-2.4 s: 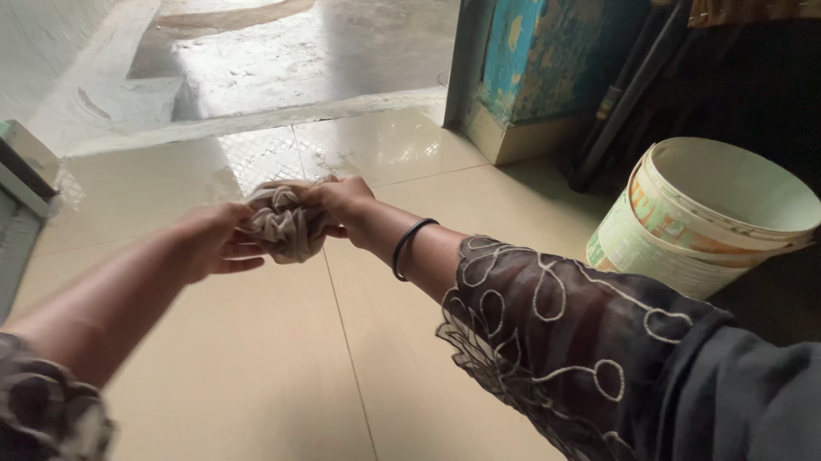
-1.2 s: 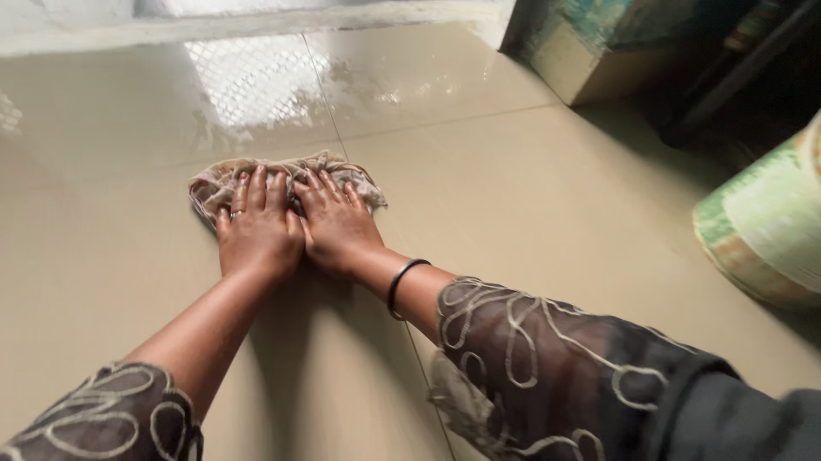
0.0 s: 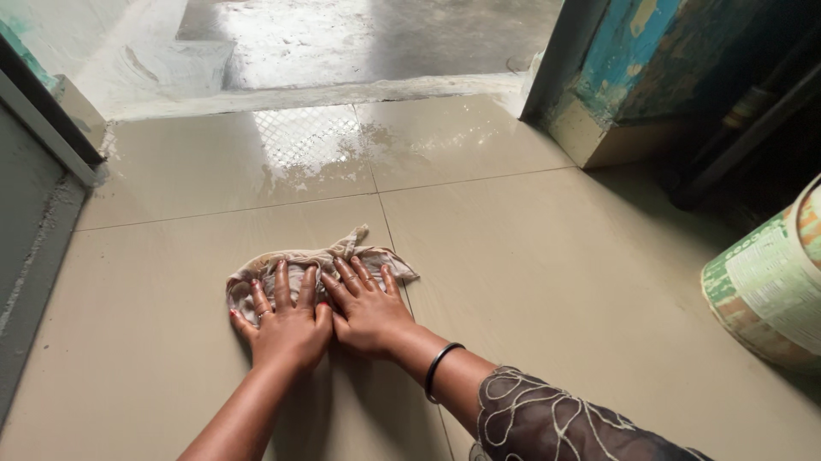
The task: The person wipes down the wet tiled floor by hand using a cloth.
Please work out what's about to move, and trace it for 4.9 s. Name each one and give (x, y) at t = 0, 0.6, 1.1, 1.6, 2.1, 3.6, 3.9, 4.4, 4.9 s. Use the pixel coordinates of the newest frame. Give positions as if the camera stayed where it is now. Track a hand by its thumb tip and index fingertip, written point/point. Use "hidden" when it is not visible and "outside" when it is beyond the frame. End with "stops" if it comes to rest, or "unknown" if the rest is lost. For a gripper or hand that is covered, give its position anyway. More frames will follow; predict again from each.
beige cleaning cloth: (317, 271) (302, 250) (320, 274) (335, 289) (322, 214) (250, 164) (311, 144) (235, 164) (309, 143)
left hand: (325, 305)/(310, 265) (309, 268)/(294, 236) (320, 301)/(308, 258) (253, 298)/(253, 284) (252, 231)/(233, 208) (243, 242)/(214, 211) (244, 236)/(212, 200) (243, 238)/(209, 207) (236, 237)/(202, 202)
right hand: (327, 310)/(325, 268) (307, 278)/(308, 239) (327, 311)/(327, 266) (272, 299)/(309, 260) (287, 233)/(297, 192) (203, 193)/(216, 155) (255, 157)/(292, 124) (188, 201)/(199, 152) (262, 159)/(292, 126)

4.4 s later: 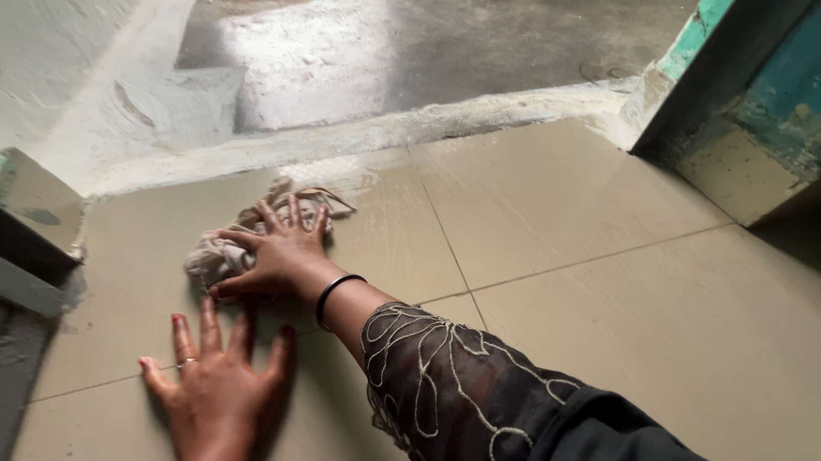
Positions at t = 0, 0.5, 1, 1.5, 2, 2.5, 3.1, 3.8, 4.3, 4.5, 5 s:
beige cleaning cloth: (267, 237) (350, 198) (264, 244) (333, 237) (322, 240) (288, 230) (279, 234) (285, 234) (336, 205) (287, 224) (344, 203)
left hand: (283, 335)/(242, 298) (276, 335)/(233, 294) (274, 340)/(221, 296) (277, 311)/(236, 275) (250, 279)/(224, 242) (246, 283)/(223, 257) (233, 282)/(212, 253) (225, 278)/(202, 250) (230, 276)/(209, 243) (229, 275)/(207, 247) (224, 273)/(201, 239)
right hand: (217, 295)/(225, 227) (297, 227)/(329, 179) (197, 290)/(225, 237) (295, 271)/(300, 219) (286, 280)/(288, 225) (249, 256)/(250, 223) (237, 269)/(250, 227) (239, 277)/(245, 229) (294, 223)/(316, 181) (236, 260)/(250, 207) (315, 215)/(336, 175)

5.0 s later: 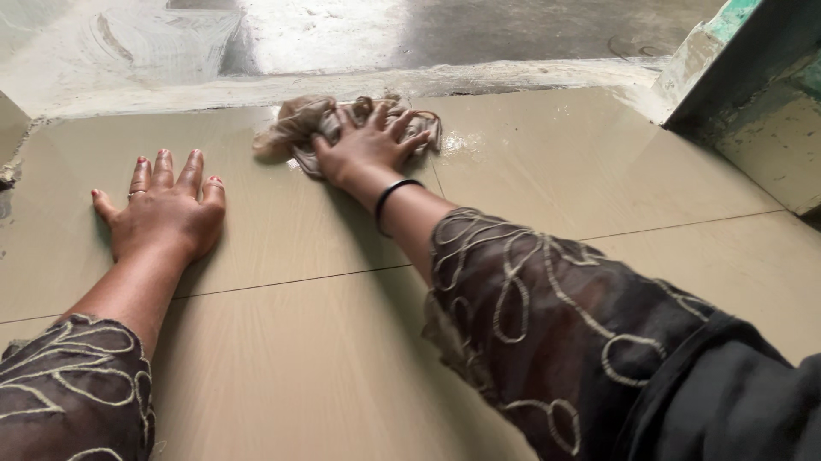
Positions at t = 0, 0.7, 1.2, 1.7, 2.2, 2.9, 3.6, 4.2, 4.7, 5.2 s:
beige cleaning cloth: (346, 131) (372, 128) (307, 165) (334, 173) (387, 179) (413, 200) (402, 205) (416, 203) (463, 194) (388, 218)
left hand: (209, 186)/(191, 150) (203, 183)/(184, 149) (181, 177)/(168, 151) (262, 196)/(245, 165) (299, 214)/(267, 176) (316, 249)/(285, 210) (326, 246)/(303, 212) (323, 244)/(306, 201) (320, 243)/(304, 203) (317, 245)/(300, 204)
right hand: (313, 137)/(341, 99) (340, 143)/(370, 106) (279, 192)/(290, 137) (291, 215)/(305, 156) (346, 204)/(379, 149) (370, 231)/(393, 173) (342, 233)/(378, 184) (381, 224)/(376, 186) (423, 212)/(425, 179) (351, 254)/(340, 227)

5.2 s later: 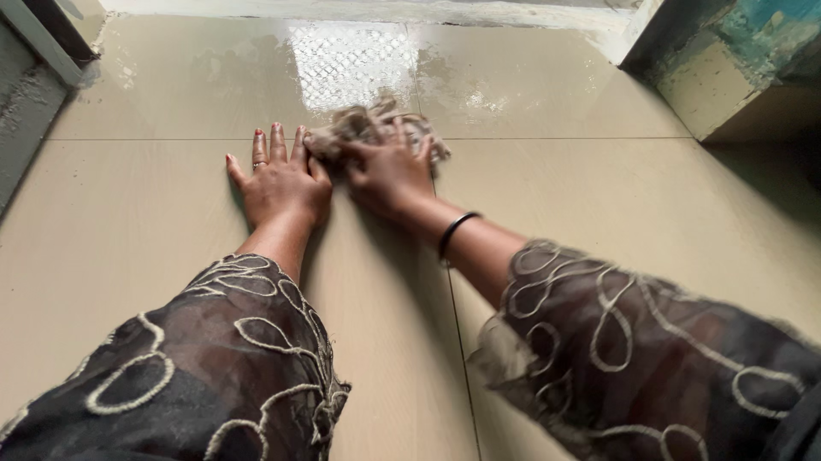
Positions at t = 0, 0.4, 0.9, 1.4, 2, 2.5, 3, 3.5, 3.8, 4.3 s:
beige cleaning cloth: (377, 137) (438, 127) (410, 126) (367, 139) (431, 127) (442, 124) (369, 132) (428, 123) (370, 129) (412, 125)
right hand: (345, 165)/(336, 144) (399, 140)/(399, 116) (379, 147)/(400, 113) (326, 173)/(329, 130) (369, 148)/(402, 107) (410, 143)/(431, 97) (324, 173)/(332, 128) (377, 146)/(407, 105) (340, 173)/(343, 124) (351, 148)/(376, 110)

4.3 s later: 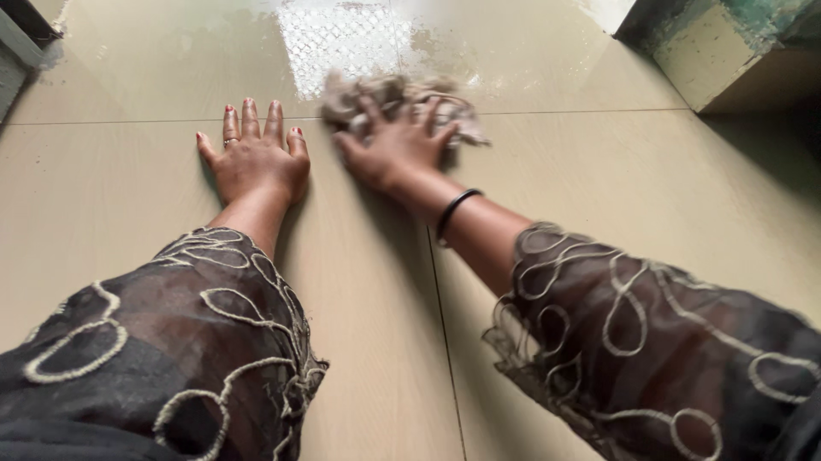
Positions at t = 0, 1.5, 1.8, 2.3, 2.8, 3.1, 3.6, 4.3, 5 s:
beige cleaning cloth: (403, 109) (373, 115) (394, 109) (351, 119) (452, 104) (357, 122) (430, 104) (447, 102) (447, 101)
right hand: (339, 134)/(364, 94) (326, 149)/(347, 106) (371, 148)/(372, 101) (312, 163)/(320, 112) (407, 122)/(441, 86) (322, 163)/(334, 114) (374, 128)/(413, 90) (402, 125)/(435, 81) (403, 123)/(438, 76)

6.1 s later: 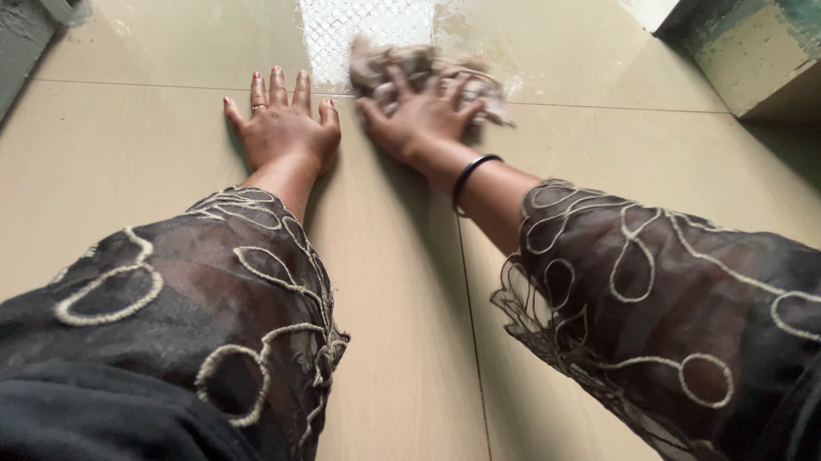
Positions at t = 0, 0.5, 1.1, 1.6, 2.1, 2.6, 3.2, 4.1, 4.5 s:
beige cleaning cloth: (428, 79) (471, 68) (389, 71) (435, 72) (462, 73) (385, 93) (406, 81) (375, 69) (432, 60)
right hand: (367, 99)/(407, 61) (426, 87)/(456, 45) (364, 101)/(381, 53) (370, 91)/(409, 50) (427, 94)/(451, 49) (345, 134)/(357, 88) (356, 97)/(385, 64) (343, 96)/(351, 60) (382, 72)/(404, 37)

